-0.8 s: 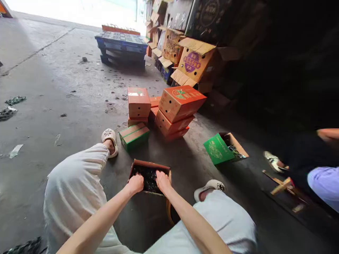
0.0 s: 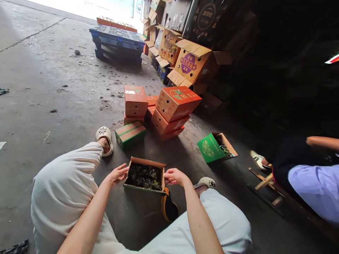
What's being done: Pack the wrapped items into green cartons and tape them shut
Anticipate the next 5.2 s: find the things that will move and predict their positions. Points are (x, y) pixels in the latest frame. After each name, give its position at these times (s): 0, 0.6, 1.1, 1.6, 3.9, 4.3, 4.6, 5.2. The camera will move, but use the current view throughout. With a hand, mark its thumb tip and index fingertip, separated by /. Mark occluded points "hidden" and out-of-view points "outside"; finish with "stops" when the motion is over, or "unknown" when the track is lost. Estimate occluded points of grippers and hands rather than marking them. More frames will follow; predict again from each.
right hand: (161, 175)/(165, 177) (152, 176)/(156, 178) (154, 174)/(154, 171) (154, 185)/(150, 179) unknown

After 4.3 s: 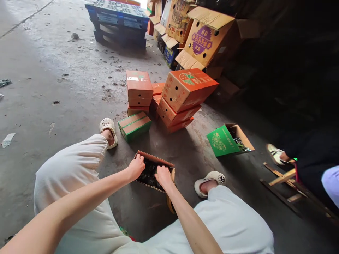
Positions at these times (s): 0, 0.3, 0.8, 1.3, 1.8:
left hand: (141, 167)/(141, 168) (141, 168)/(141, 168) (136, 173)/(138, 172) (139, 174)/(141, 174) (131, 160)/(133, 155)
right hand: (157, 174)/(158, 170) (155, 175)/(157, 165) (154, 170)/(155, 169) (151, 172)/(151, 171) (149, 173)/(145, 163)

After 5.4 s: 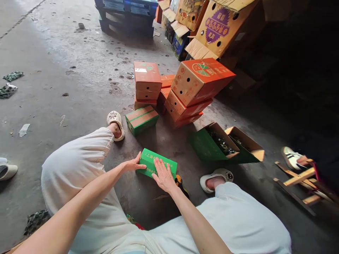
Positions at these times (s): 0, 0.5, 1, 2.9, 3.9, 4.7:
green carton with printed top flaps: (157, 165) (158, 167) (157, 168) (156, 171) stops
yellow tape dispenser: (181, 186) (181, 186) (181, 186) (179, 188) (155, 166) (156, 167)
left hand: (148, 167)/(144, 150) (152, 173)/(153, 158) (151, 161)/(142, 149) (148, 161)/(147, 155) (142, 150)/(141, 151) (147, 157)/(145, 157)
right hand: (155, 175)/(153, 161) (157, 169)/(158, 157) (168, 163)/(175, 160) (176, 179)/(178, 181) (155, 163)/(160, 169) (156, 165)/(158, 169)

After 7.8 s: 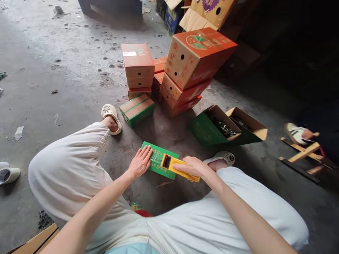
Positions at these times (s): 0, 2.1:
yellow tape dispenser: (179, 168) (193, 173)
left hand: (149, 161)/(153, 150) (168, 180)/(176, 167)
right hand: (172, 166)/(181, 170) (185, 170)/(188, 170)

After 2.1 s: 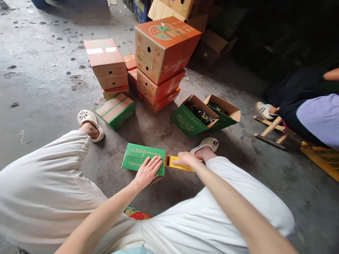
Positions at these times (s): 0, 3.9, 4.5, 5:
green carton with printed top flaps: (144, 159) (137, 165) stops
yellow tape dispenser: (179, 163) (143, 162) (142, 162) (142, 159)
open green carton of wrapped items: (194, 116) (194, 116) (191, 129) (187, 139)
open green carton of wrapped items: (222, 113) (222, 113) (219, 122) (216, 131)
left hand: (157, 175)/(162, 161) (127, 155)/(129, 149) stops

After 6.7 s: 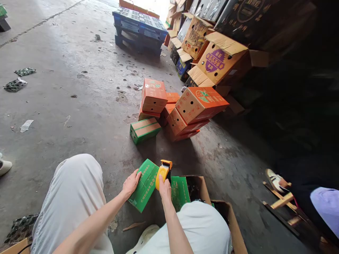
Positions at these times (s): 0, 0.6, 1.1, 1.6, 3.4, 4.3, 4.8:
green carton with printed top flaps: (144, 185) (134, 188) stops
yellow tape dispenser: (164, 174) (151, 172) (151, 170) (151, 172) hidden (149, 189) (162, 194)
left hand: (140, 172)/(139, 170) (131, 177)/(125, 174) (133, 175)/(128, 171) (134, 160)/(133, 156) (108, 169)/(111, 167) unknown
right hand: (161, 175)/(158, 180) (150, 174)/(150, 180) (149, 172)/(149, 178) (151, 171)/(151, 178) unknown

